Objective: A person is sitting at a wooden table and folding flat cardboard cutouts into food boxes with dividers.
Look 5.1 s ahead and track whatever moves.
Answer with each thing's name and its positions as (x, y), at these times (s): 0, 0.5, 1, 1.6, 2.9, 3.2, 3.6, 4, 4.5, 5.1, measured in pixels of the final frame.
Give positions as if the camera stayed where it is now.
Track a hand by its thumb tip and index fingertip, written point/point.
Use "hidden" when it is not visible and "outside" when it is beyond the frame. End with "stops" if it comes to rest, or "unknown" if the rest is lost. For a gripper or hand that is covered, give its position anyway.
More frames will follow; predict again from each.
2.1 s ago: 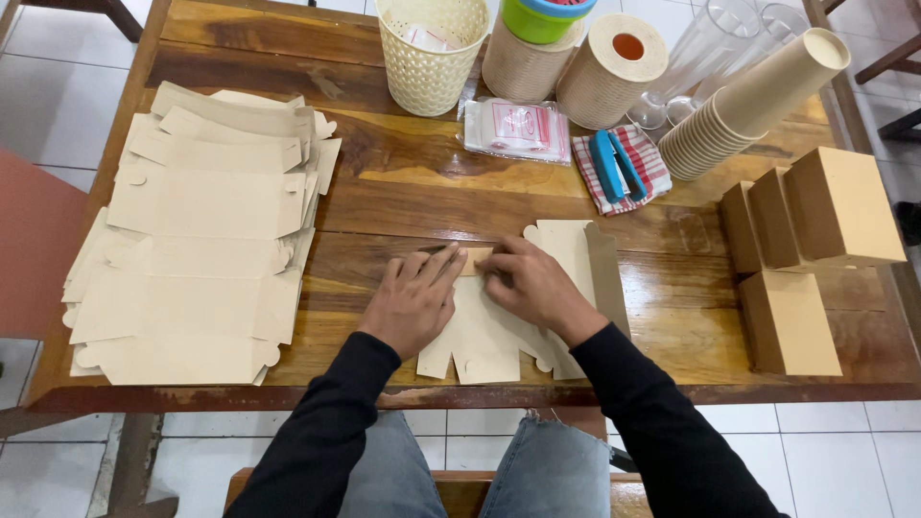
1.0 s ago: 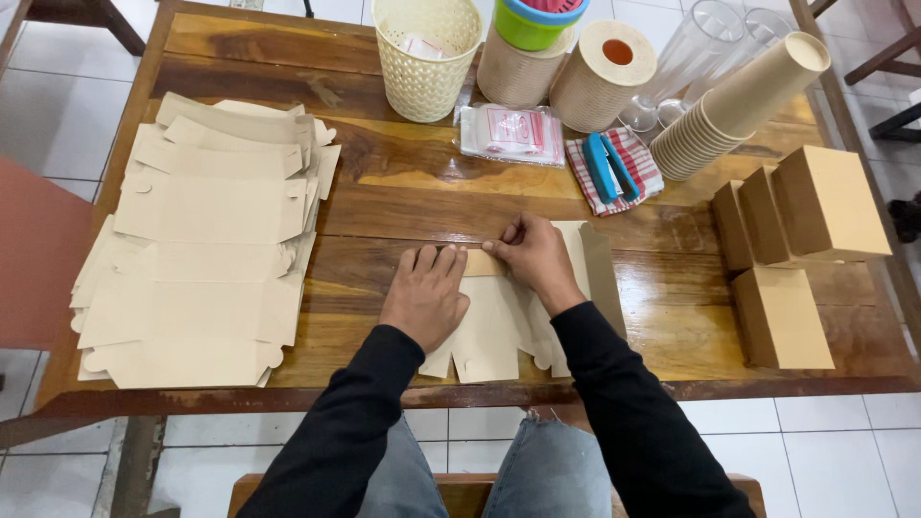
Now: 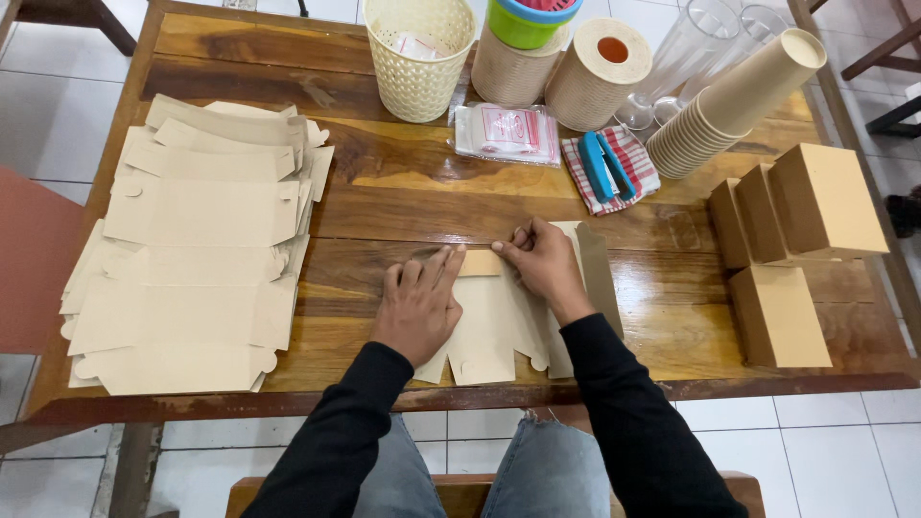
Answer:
flat kraft cardboard box cutout: (507, 307) (509, 307) (499, 303) (486, 310) stops
left hand: (445, 298)/(462, 248) (467, 302)/(468, 289) (463, 311)/(461, 280) (473, 304)/(473, 263) (474, 312)/(475, 255) (472, 313)/(475, 256) (473, 313)/(473, 255) (472, 313)/(476, 256) (472, 314)/(475, 257) (471, 314)/(470, 265)
right hand: (497, 248)/(515, 247) (501, 251)/(513, 248) (531, 277)/(537, 264) (499, 280)/(500, 231) (492, 252)/(515, 250) (491, 251)/(516, 250) (501, 253)/(523, 243) (497, 256)/(525, 244) (504, 256)/(525, 242) (513, 270)/(526, 251)

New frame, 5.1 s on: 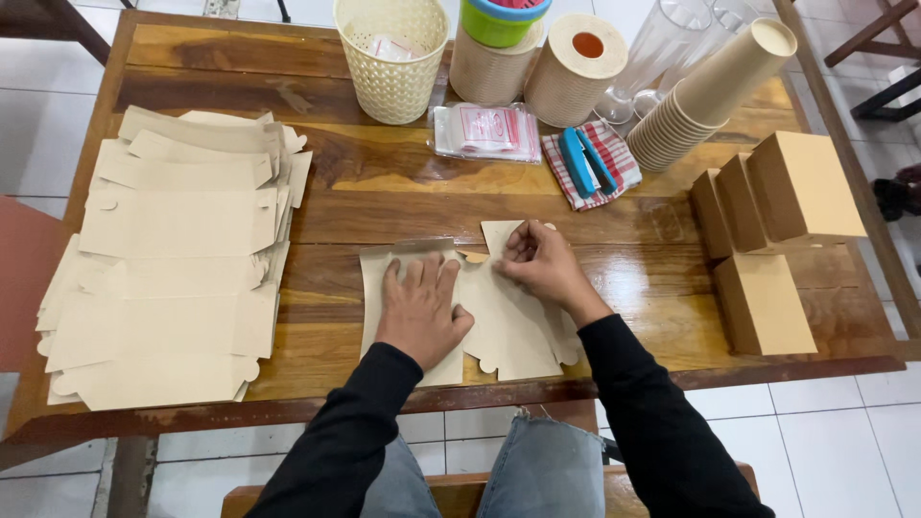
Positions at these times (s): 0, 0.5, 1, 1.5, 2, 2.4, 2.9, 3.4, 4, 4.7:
flat kraft cardboard box cutout: (469, 309) (468, 309) (444, 309) stops
left hand: (455, 314)/(452, 265) (484, 311)/(466, 265) (455, 319)/(441, 268) (471, 316)/(469, 280) (471, 319)/(471, 261) (469, 319)/(473, 275) (470, 317)/(473, 272) (469, 319)/(474, 268) (473, 317)/(475, 265) (472, 318)/(463, 288)
right hand: (496, 268)/(508, 247) (496, 263)/(505, 248) (523, 291)/(526, 273) (513, 291)/(488, 216) (507, 288)/(509, 286) (493, 276)/(494, 275) (482, 257)/(505, 254) (505, 257)/(524, 250) (504, 258)/(527, 254) (537, 268)/(540, 262)

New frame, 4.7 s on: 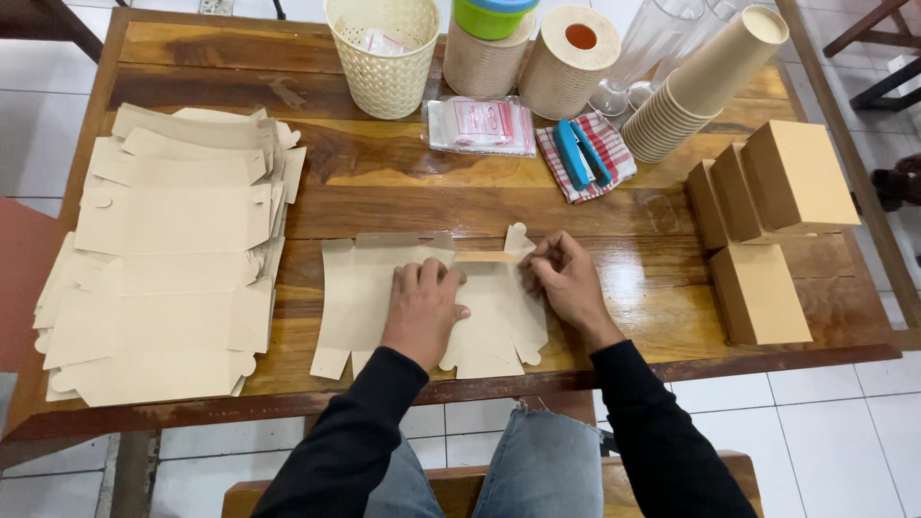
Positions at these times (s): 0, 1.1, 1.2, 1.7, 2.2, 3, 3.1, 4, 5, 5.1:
flat kraft cardboard box cutout: (433, 304) (414, 307) (413, 306) (413, 308) (411, 308) (413, 308) (412, 311) (430, 299) (502, 296) (505, 296)
left hand: (467, 312)/(458, 282) (459, 321)/(478, 280) (457, 321)/(479, 283) (473, 320)/(489, 260) (474, 322)/(488, 262) (469, 329)/(500, 253) (462, 328)/(478, 263) (436, 331)/(410, 287) (416, 303)/(402, 301) (407, 290)/(399, 271)
right hand: (531, 261)/(533, 255) (508, 291)/(506, 222) (505, 293)/(502, 214) (510, 297)/(505, 277) (509, 254)/(527, 245) (516, 248)/(533, 241) (531, 243)/(539, 243) (485, 302)/(491, 276) (515, 336)/(471, 294) (525, 334)/(472, 298)

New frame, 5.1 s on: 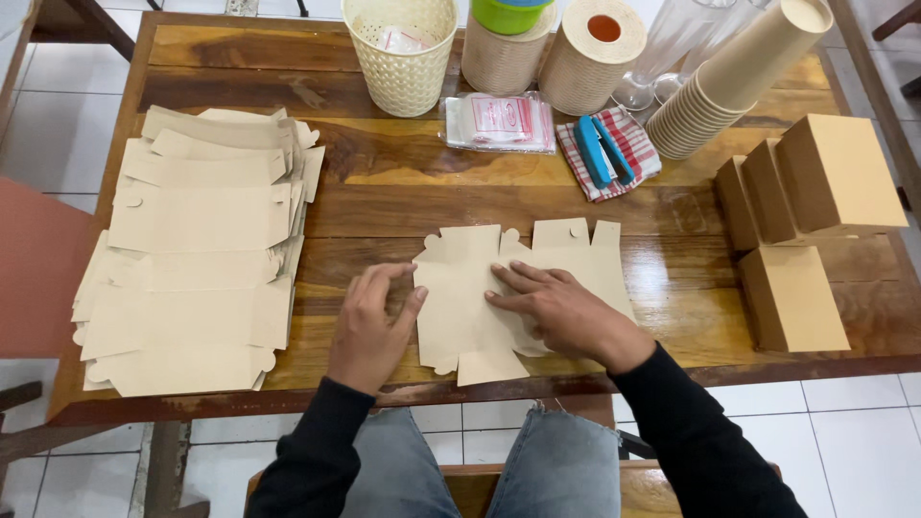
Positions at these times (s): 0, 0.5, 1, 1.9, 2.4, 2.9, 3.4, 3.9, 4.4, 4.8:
flat kraft cardboard box cutout: (521, 298) (520, 299) (520, 299) (515, 302) (514, 301) (513, 301) (505, 303) stops
left hand: (422, 291)/(414, 271) (423, 285)/(421, 231) (419, 298)/(432, 286) (411, 311)/(424, 287) (409, 310)/(413, 275) (409, 308)/(403, 275) (420, 315)/(378, 262) (407, 309)/(426, 296) (426, 314)/(415, 278) (426, 317)/(443, 284)
right hand: (541, 337)/(487, 300) (542, 334)/(488, 300) (542, 334)/(485, 303) (429, 271)/(455, 266) (437, 268)/(467, 261) (441, 272)/(469, 261) (472, 285)/(476, 271) (480, 292)/(462, 233) (485, 289)/(461, 260) (464, 299)/(465, 290)

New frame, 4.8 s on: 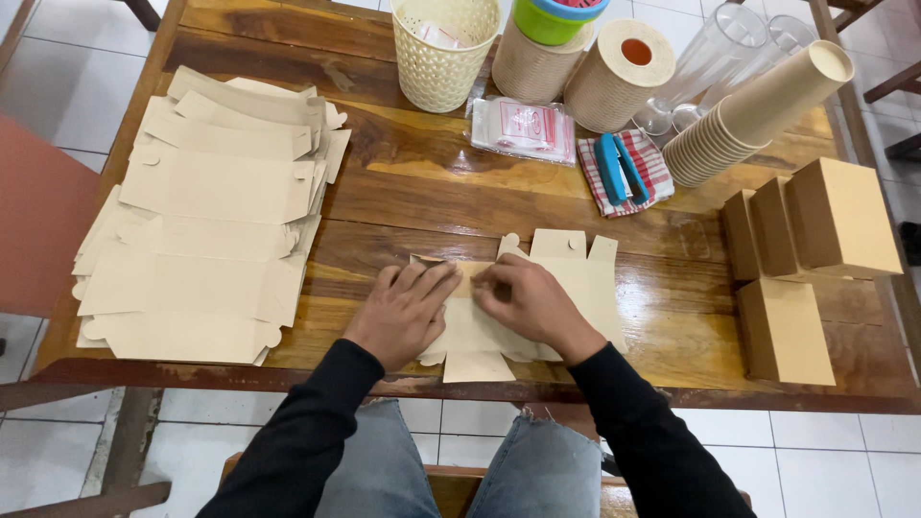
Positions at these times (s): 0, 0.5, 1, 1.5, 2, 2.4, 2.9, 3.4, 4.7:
flat kraft cardboard box cutout: (512, 302) (511, 303) (509, 306) (511, 304) (510, 303) (510, 304) (510, 304) (487, 308) (484, 308)
left hand: (439, 310)/(459, 279) (436, 310)/(457, 276) (440, 318)/(460, 273) (443, 317)/(460, 271) (440, 318)/(464, 272) (441, 313)/(441, 305) (458, 315)/(463, 290) (429, 314)/(439, 288) (461, 312)/(479, 266)
right hand: (478, 296)/(478, 288) (472, 261)/(499, 261) (475, 264)/(503, 264) (490, 261)/(513, 259) (495, 258)/(514, 261) (509, 275)/(517, 263) (508, 279)/(513, 268) (508, 289)/(512, 276) (489, 265)/(508, 263)

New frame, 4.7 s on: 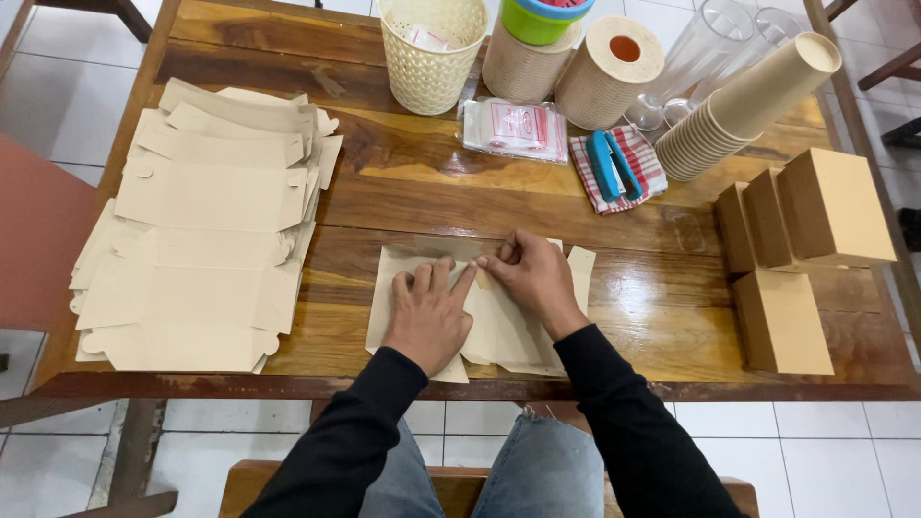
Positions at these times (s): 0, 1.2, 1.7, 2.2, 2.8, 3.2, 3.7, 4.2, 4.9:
flat kraft cardboard box cutout: (481, 309) (480, 309) (481, 311) (481, 311) (456, 307) stops
left hand: (458, 314)/(475, 267) (457, 312)/(471, 263) (455, 316)/(475, 284) (481, 322)/(470, 284) (474, 322)/(486, 291) (476, 326)/(490, 265) (472, 332)/(488, 277) (475, 332)/(487, 275) (486, 323)/(490, 263)
right hand: (484, 266)/(503, 264) (499, 262)/(514, 259) (502, 266)/(515, 260) (524, 291)/(524, 273) (527, 291)/(518, 230) (524, 295)/(519, 292) (503, 260)/(523, 264) (517, 264)/(540, 262) (519, 262)/(547, 261)

